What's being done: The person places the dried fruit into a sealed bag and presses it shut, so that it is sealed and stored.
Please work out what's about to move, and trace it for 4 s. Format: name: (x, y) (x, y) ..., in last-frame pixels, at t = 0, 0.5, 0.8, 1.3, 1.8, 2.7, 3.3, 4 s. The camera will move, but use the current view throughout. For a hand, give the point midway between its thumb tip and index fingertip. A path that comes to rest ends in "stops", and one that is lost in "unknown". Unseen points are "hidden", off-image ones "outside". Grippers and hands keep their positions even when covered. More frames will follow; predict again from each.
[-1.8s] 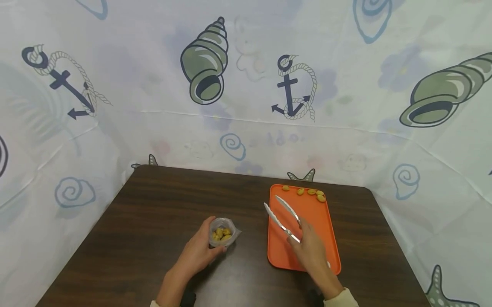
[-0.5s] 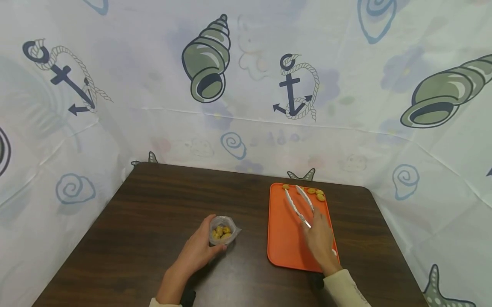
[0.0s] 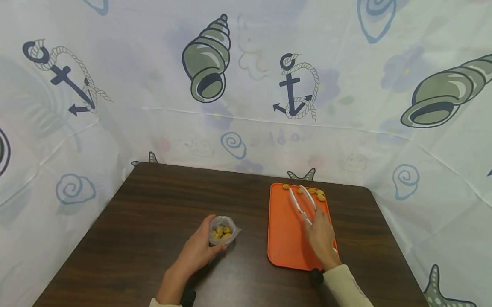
metal tongs: (311, 216) (312, 215) (313, 215) (313, 215) (314, 222) (309, 231) (305, 228) (297, 228)
yellow dried fruit: (300, 191) (300, 191) (300, 191) (300, 191) (292, 198) (283, 206) (275, 203) (266, 203)
right hand: (304, 213) (307, 213) (307, 213) (305, 213) (306, 220) (301, 230) (294, 227) (287, 226)

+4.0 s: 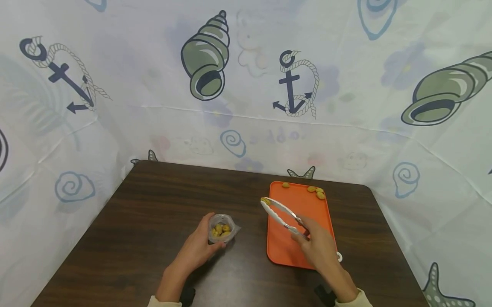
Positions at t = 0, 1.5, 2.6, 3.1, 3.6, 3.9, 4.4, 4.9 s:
metal tongs: (297, 226) (269, 232) (276, 229) (294, 224) (304, 224) (308, 224) (311, 221) (310, 216)
yellow dried fruit: (266, 201) (234, 213) (222, 225) stops
right hand: (286, 224) (261, 233) (266, 230) (283, 224) (293, 222) (298, 222) (303, 220) (303, 216)

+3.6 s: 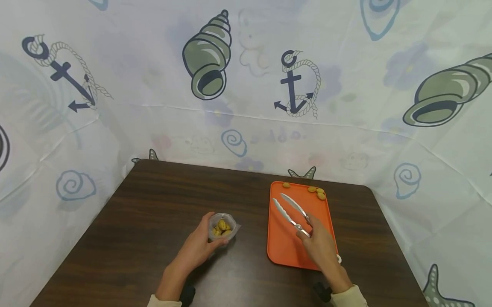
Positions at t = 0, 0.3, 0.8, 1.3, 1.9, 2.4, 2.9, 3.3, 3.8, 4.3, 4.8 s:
metal tongs: (304, 224) (309, 224) (312, 221) (310, 216) (307, 212) (305, 209) (303, 206) (302, 204) (303, 206) (303, 210) (302, 213)
right hand: (293, 222) (299, 222) (304, 220) (304, 216) (299, 211) (298, 209) (297, 206) (294, 205) (296, 206) (297, 212) (294, 215)

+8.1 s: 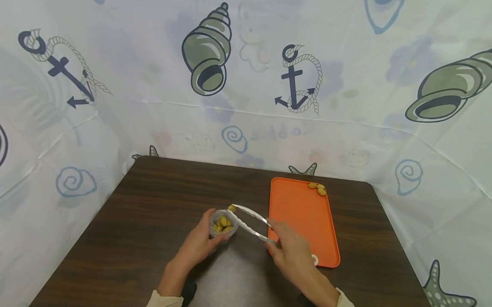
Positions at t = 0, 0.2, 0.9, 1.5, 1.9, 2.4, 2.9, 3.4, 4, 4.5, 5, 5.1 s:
metal tongs: (267, 231) (263, 235) (256, 237) (275, 228) (287, 224) (301, 221) (309, 220) (317, 219) (328, 216) (332, 215) (337, 215) (336, 215)
right hand: (260, 232) (257, 236) (252, 239) (268, 230) (277, 225) (291, 221) (299, 220) (309, 219) (321, 215) (326, 214) (330, 215) (330, 215)

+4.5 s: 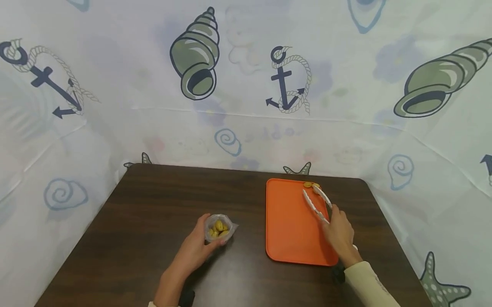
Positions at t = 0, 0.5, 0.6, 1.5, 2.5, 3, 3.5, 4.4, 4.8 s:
metal tongs: (327, 213) (332, 213) (331, 213) (330, 215) (316, 221) (311, 222) (303, 223) (290, 226) (284, 226)
yellow dried fruit: (317, 191) (317, 191) (317, 191) (309, 191) (290, 193) (282, 193) (273, 194) (256, 197) (249, 200)
right hand: (321, 213) (325, 213) (325, 213) (323, 214) (306, 219) (299, 220) (292, 222) (279, 225) (274, 227)

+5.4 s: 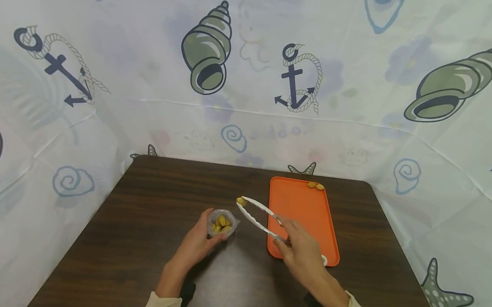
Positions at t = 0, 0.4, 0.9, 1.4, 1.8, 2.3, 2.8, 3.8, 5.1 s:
metal tongs: (277, 228) (268, 233) (260, 238) (268, 235) (281, 231) (295, 225) (308, 219) (320, 210) (322, 204)
yellow dried fruit: (241, 201) (232, 210) (225, 219) (227, 224) stops
right hand: (267, 228) (260, 234) (254, 239) (259, 235) (271, 230) (285, 223) (300, 218) (312, 211) (318, 206)

